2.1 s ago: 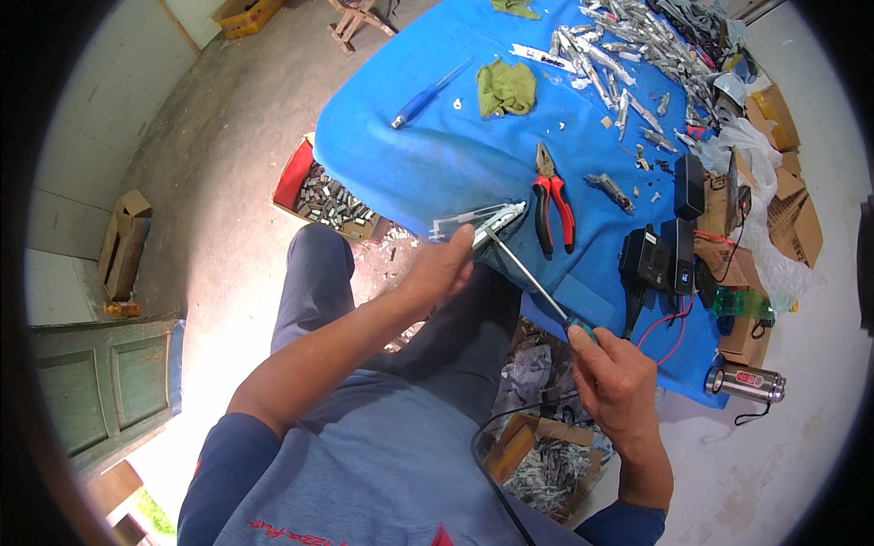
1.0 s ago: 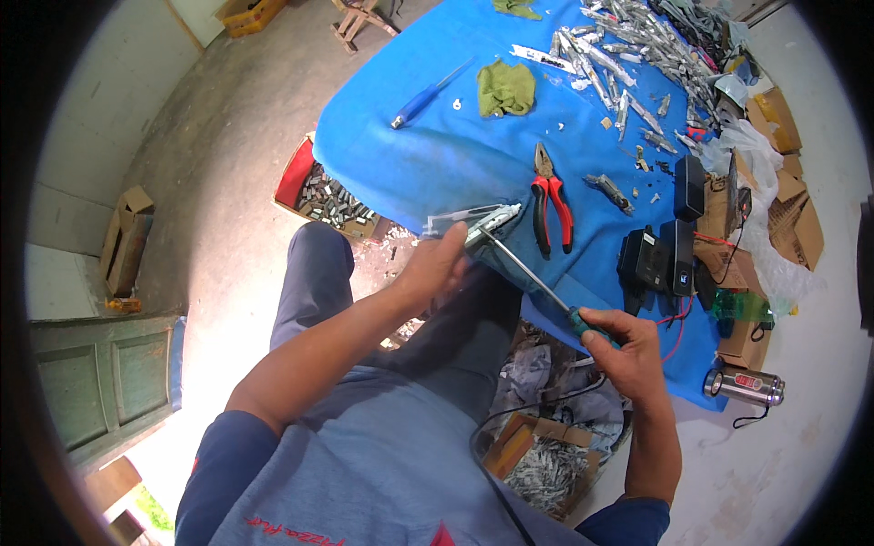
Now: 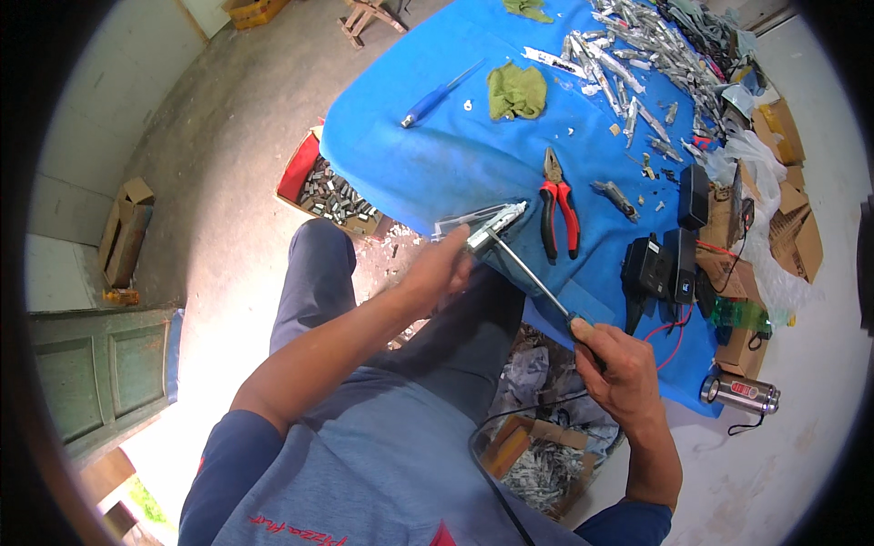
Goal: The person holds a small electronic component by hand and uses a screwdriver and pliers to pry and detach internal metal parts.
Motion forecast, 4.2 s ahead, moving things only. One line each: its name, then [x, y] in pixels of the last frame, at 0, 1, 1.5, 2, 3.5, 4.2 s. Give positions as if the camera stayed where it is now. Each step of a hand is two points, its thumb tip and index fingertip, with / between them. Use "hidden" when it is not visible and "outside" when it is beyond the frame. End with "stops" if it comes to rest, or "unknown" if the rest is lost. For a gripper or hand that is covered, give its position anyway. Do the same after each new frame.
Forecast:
long screwdriver with teal handle: [554, 300] [548, 306] [551, 301] [549, 304] [549, 302] [527, 227]
white plastic and metal electronic component: [490, 228] [487, 227] [486, 227] [488, 231] [488, 230] [495, 245]
left hand: [463, 227]/[455, 271] [467, 221]/[450, 248] [465, 216]/[449, 252] [464, 221]/[445, 259] [463, 218]/[448, 253] [479, 243]/[471, 284]
right hand: [583, 353]/[578, 327] [566, 358]/[569, 333] [575, 343]/[574, 320] [579, 335]/[571, 317] [580, 332]/[571, 314] [503, 273]/[513, 264]

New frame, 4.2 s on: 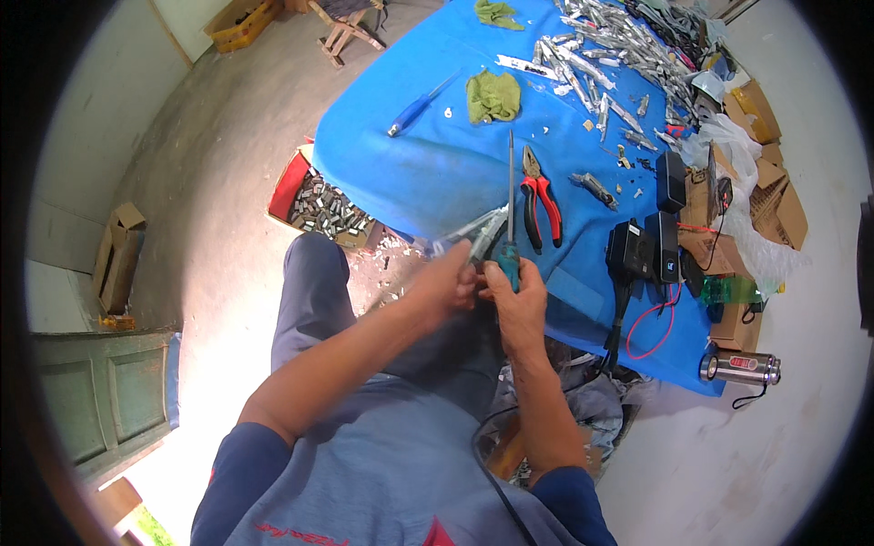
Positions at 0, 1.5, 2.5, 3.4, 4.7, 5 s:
long screwdriver with teal handle: [511, 221] [499, 173] [517, 329] stops
white plastic and metal electronic component: [482, 240] [459, 236] [461, 241] [462, 240] [483, 241] [485, 240]
left hand: [466, 240]/[462, 278] [442, 214]/[444, 252] [440, 227]/[449, 266] [415, 227]/[417, 252] [474, 249]/[454, 280] [479, 252]/[452, 286]
right hand: [492, 266]/[500, 258] [516, 231]/[516, 209] [534, 384]/[537, 350] [529, 386]/[533, 352] [525, 380]/[527, 350] [512, 378]/[520, 349]

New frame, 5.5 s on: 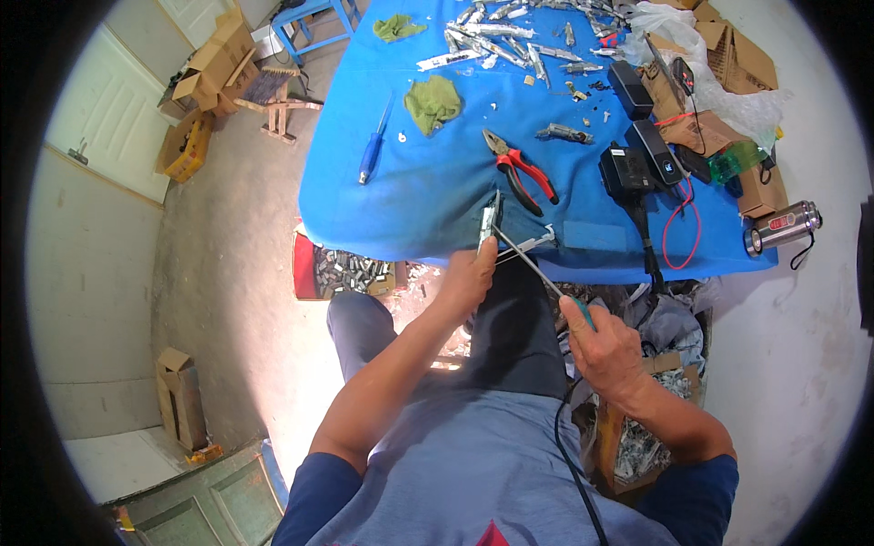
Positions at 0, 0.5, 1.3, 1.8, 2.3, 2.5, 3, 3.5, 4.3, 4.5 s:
long screwdriver with teal handle: [552, 287] [555, 291] [549, 292] [559, 277] [550, 266] [554, 281] [561, 237] [511, 209] [506, 206] [510, 198]
white plastic and metal electronic component: [488, 227] [483, 229] [483, 230] [484, 228] [487, 228] [484, 233] [480, 241] [479, 281] [486, 288] [484, 276]
left hand: [492, 238]/[487, 278] [483, 242]/[482, 279] [483, 246]/[483, 282] [485, 241]/[483, 280] [489, 239]/[490, 277] [482, 243]/[481, 279] [484, 264]/[473, 287] [489, 303]/[472, 309] [479, 307]/[475, 332] [464, 290]/[468, 319]
right hand: [580, 331]/[570, 297] [583, 332]/[575, 304] [579, 324]/[570, 301] [589, 309]/[581, 286] [574, 306]/[567, 278] [588, 320]/[582, 286] [569, 275]/[565, 267] [501, 249]/[510, 239] [502, 257]/[497, 238] [502, 245]/[500, 226]

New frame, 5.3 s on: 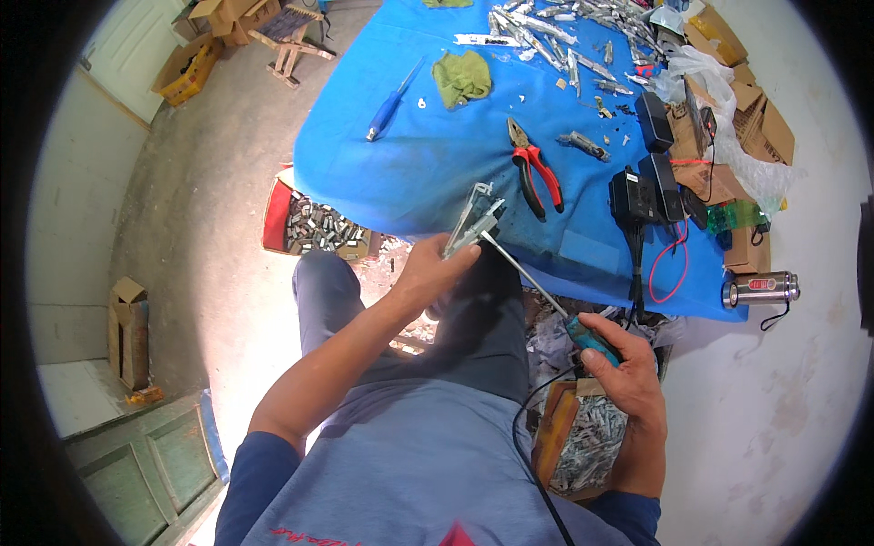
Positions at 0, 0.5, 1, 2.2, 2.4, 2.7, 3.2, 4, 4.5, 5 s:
long screwdriver with teal handle: [554, 303] [554, 304] [556, 303] [552, 277] [551, 276] [547, 267] [538, 287] [532, 286] [533, 279] [541, 280]
white plastic and metal electronic component: [475, 228] [475, 227] [476, 225] [469, 215] [469, 214] [467, 207] stops
left hand: [480, 248]/[468, 256] [477, 250]/[470, 255] [481, 245]/[473, 256] [473, 233]/[462, 260] [465, 228]/[458, 262] [467, 220]/[455, 261] [469, 221]/[456, 259] [466, 219]/[460, 258] [470, 220]/[459, 254] [472, 222]/[457, 258]
right hand: [586, 355]/[586, 318] [591, 354]/[586, 318] [590, 348]/[584, 315] [593, 320]/[584, 287] [593, 319]/[584, 286] [588, 304]/[577, 275] [569, 319]/[558, 290] [559, 314]/[547, 291] [556, 315]/[555, 286] [574, 307]/[561, 288]

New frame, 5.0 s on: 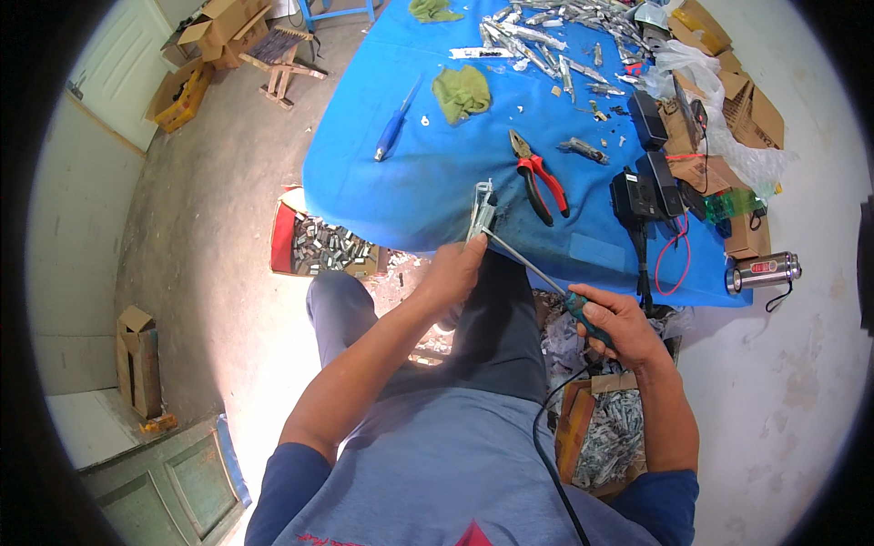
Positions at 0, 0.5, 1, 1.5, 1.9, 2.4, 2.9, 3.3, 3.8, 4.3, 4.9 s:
long screwdriver with teal handle: [553, 284] [543, 288] [532, 301] [536, 295] [540, 285] [547, 288] [545, 285] [547, 292] [551, 281] [558, 285] [550, 248]
right hand: [587, 307]/[572, 289] [568, 324]/[566, 292] [559, 320]/[540, 308] [563, 331]/[554, 300] [562, 326]/[559, 291] [575, 325]/[566, 299] [576, 317]/[565, 297] [580, 320]/[566, 295] [578, 315]/[574, 290] [582, 321]/[575, 300] [554, 286]/[547, 276]

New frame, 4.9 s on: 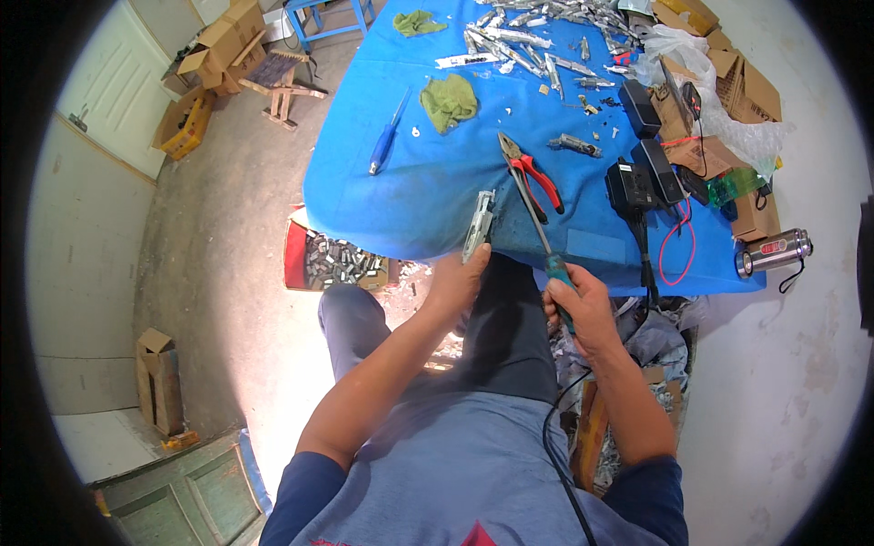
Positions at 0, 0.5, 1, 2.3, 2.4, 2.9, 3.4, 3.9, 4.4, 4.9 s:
long screwdriver with teal handle: [546, 246] [520, 228] [487, 213] [561, 279] [562, 283] [562, 286] [560, 278] [558, 266] stops
left hand: [486, 245]/[480, 262] [490, 244]/[497, 280] [472, 237]/[491, 289] [457, 235]/[464, 266] [457, 233]/[463, 265] [455, 236]/[460, 262] [458, 235]/[463, 265] [459, 230]/[461, 266] [455, 226]/[451, 264] [462, 225]/[455, 259]
right hand: [552, 283]/[547, 274] [521, 263]/[517, 255] [501, 268]/[503, 246] [597, 316]/[589, 285] [601, 322]/[593, 294] [604, 323]/[597, 294] [599, 313]/[590, 285] [598, 296]/[583, 271] [595, 283]/[578, 272] [598, 287]/[584, 264]

